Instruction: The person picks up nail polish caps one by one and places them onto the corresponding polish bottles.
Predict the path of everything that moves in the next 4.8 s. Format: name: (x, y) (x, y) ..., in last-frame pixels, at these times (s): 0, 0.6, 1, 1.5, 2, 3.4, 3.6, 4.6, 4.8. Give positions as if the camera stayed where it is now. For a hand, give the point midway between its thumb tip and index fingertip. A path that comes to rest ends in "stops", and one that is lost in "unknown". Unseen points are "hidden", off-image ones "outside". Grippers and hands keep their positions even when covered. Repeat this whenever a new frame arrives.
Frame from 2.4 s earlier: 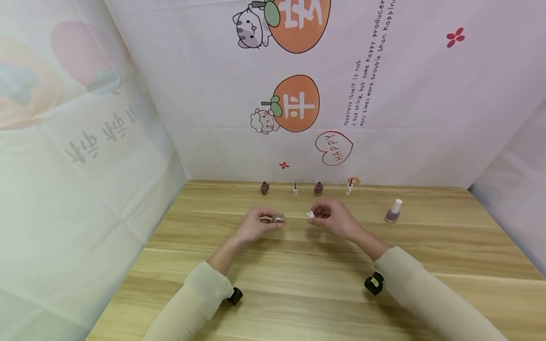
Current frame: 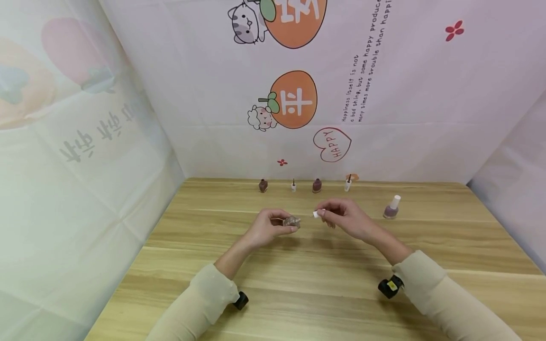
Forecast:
short white brush cap: (317, 214) (315, 215) (314, 216) (312, 218) (310, 221) stops
right hand: (322, 212) (320, 213) (319, 215) (316, 217) (313, 221) (319, 221) (317, 220) (316, 226) (319, 228)

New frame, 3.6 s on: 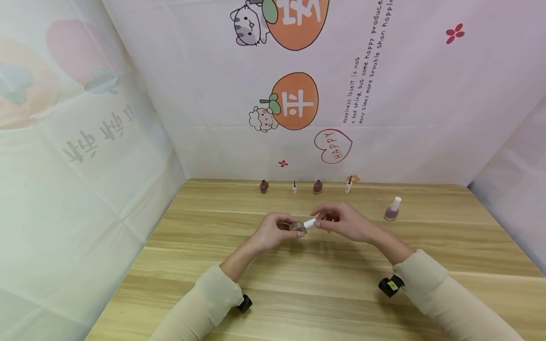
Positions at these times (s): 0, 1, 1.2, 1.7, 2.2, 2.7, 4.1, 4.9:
clear glitter nail polish bottle: (298, 227) (299, 229) (299, 229) (299, 229) (299, 230) (300, 231) (310, 232) (307, 232)

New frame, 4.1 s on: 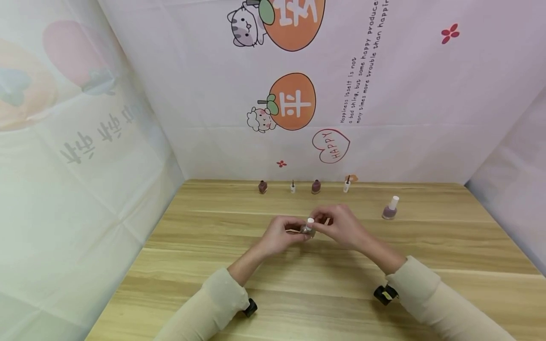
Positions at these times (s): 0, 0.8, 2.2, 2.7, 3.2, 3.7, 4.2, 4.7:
clear glitter nail polish bottle: (308, 231) (305, 231) (274, 219) (248, 212) (237, 215) stops
short white brush cap: (310, 223) (306, 223) (274, 211) (248, 204) (236, 207) stops
left hand: (316, 231) (312, 232) (278, 219) (253, 212) (242, 214) (240, 217) (238, 212) (258, 215)
right hand: (314, 224) (311, 225) (278, 210) (253, 203) (241, 207) (240, 207) (258, 211) (285, 219)

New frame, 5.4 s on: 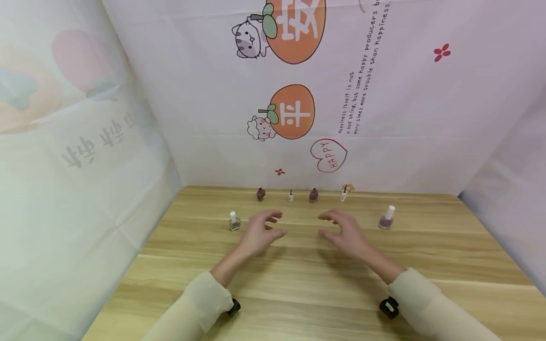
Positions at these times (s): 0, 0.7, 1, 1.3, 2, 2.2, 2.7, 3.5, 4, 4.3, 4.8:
dark mauve nail polish bottle: (313, 195) (313, 195) (313, 195) (313, 195) (313, 195) (314, 195) (314, 195) (317, 197) (316, 202) (313, 204) (309, 209)
tall white brush cap: (344, 196) (344, 196) (344, 196) (344, 196) (345, 194) (344, 193) (345, 192) (345, 193) (341, 199) (339, 204) (338, 207)
left hand: (290, 222) (314, 206) (318, 204) (319, 202) (318, 199) (319, 198) (322, 198) (325, 200) (325, 205) (321, 206) (319, 213)
right hand: (324, 225) (352, 209) (355, 205) (351, 201) (347, 194) (346, 195) (347, 193) (347, 195) (343, 200) (342, 204) (341, 210)

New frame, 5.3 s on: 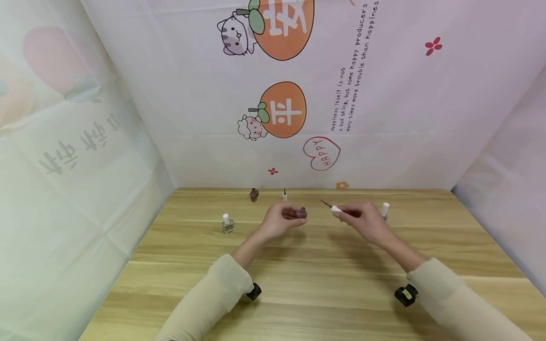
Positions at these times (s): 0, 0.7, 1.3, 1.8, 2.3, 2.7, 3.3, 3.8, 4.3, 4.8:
dark mauve nail polish bottle: (301, 214) (302, 225) (303, 226) stops
tall white brush cap: (336, 210) (338, 210) (332, 212) (330, 214) (329, 214) (328, 215) (325, 217) (323, 219) stops
left hand: (310, 218) (311, 228) (311, 230) stops
right hand: (340, 213) (343, 209) (337, 213) (335, 214) (333, 214) (331, 216) (329, 219) stops

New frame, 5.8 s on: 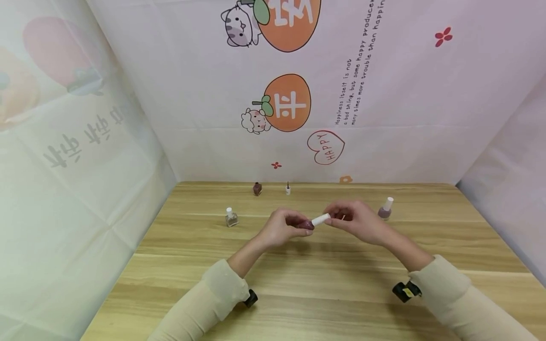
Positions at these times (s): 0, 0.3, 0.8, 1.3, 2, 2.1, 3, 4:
tall white brush cap: (320, 220) (321, 225) (320, 225) (321, 225) (323, 227) stops
right hand: (330, 220) (333, 225) (330, 219) (331, 228) (332, 228) (332, 230) (333, 233) (334, 235)

